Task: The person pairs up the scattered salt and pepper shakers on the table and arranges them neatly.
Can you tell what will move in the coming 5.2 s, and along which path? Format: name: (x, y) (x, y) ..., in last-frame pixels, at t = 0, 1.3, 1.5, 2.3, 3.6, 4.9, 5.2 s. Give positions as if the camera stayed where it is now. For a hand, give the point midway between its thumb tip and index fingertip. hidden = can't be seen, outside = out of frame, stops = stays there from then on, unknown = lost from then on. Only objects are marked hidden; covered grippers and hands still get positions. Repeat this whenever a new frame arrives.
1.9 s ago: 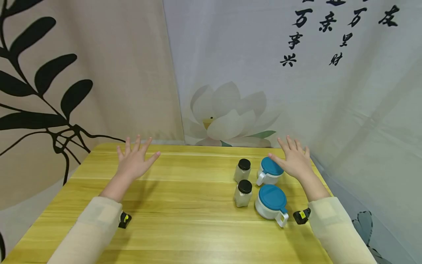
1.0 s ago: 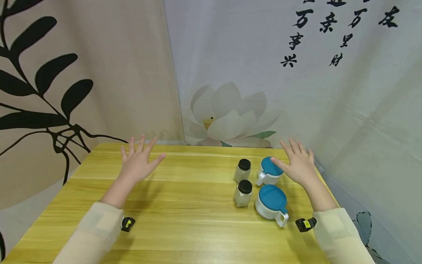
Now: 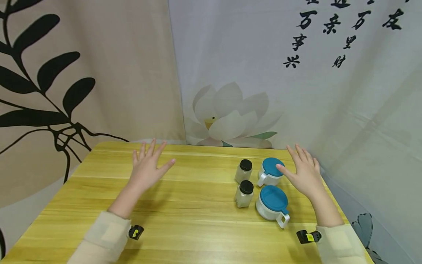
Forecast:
left hand: (166, 150) (181, 159) (184, 160) (194, 166) (212, 176) (227, 182) (229, 183)

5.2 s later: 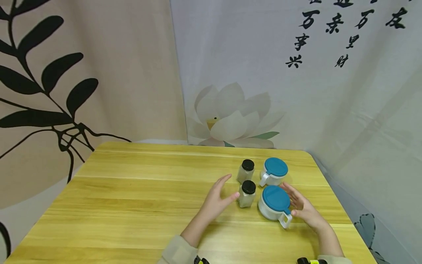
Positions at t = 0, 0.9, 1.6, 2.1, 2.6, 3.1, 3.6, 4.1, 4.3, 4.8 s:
left hand: (231, 183) (239, 185) (248, 189) (248, 189) stops

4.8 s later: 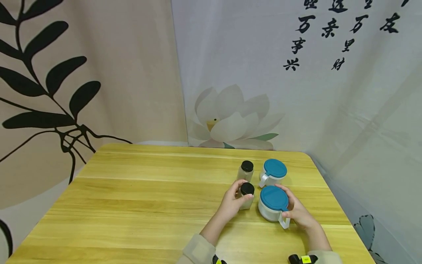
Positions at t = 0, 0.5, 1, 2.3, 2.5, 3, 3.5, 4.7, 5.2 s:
glass shaker with black cap: (246, 197) (244, 197) (242, 196) (233, 193) (231, 193) (225, 192) (220, 193) (201, 192) (194, 191)
large white pot with blue lid: (274, 204) (273, 203) (273, 201) (266, 196) (265, 196) (262, 195) (257, 195) (242, 194) (237, 193)
left hand: (246, 187) (244, 188) (242, 188) (233, 185) (231, 185) (224, 184) (219, 185) (199, 184) (191, 183)
right hand: (273, 195) (274, 194) (273, 193) (266, 189) (265, 189) (260, 189) (257, 190) (241, 189) (235, 189)

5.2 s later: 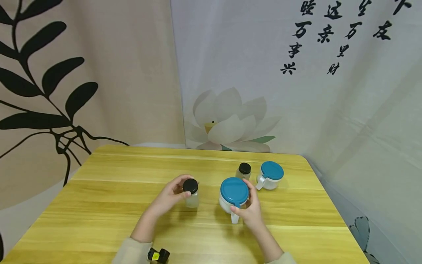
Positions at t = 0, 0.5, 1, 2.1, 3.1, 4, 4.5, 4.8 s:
glass shaker with black cap: (191, 193) (185, 193) (178, 193) (166, 194) (160, 196) stops
large white pot with blue lid: (234, 196) (226, 196) (217, 196) (202, 197) (191, 200) (186, 201) stops
left hand: (189, 185) (182, 186) (175, 186) (163, 188) (157, 189) stops
right hand: (233, 192) (224, 192) (215, 191) (199, 193) (188, 195) (182, 196) stops

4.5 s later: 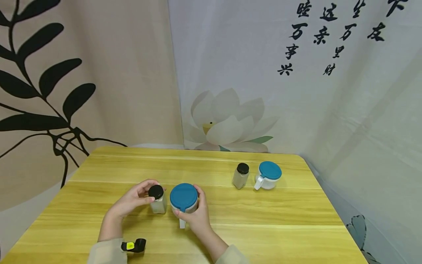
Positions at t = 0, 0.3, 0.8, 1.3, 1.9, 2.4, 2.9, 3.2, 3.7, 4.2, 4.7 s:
left hand: (154, 191) (154, 192) (154, 192) (154, 193) (154, 193) (154, 193) (156, 191) (157, 190) (156, 186) (157, 183) (157, 179)
right hand: (180, 197) (180, 197) (179, 199) (178, 199) (179, 198) (179, 198) (180, 198) (182, 197) (186, 195) (190, 194) (195, 193)

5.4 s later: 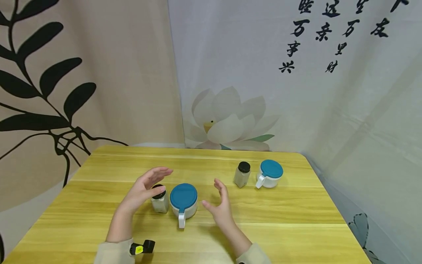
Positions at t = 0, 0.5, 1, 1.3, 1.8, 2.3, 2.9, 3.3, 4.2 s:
left hand: (163, 177) (171, 179) (177, 178) (180, 177) (185, 177) (190, 177) (199, 178) (204, 177) (218, 178)
right hand: (205, 188) (211, 188) (217, 188) (223, 189) (231, 186) (237, 183) (248, 178) (253, 176) (265, 172)

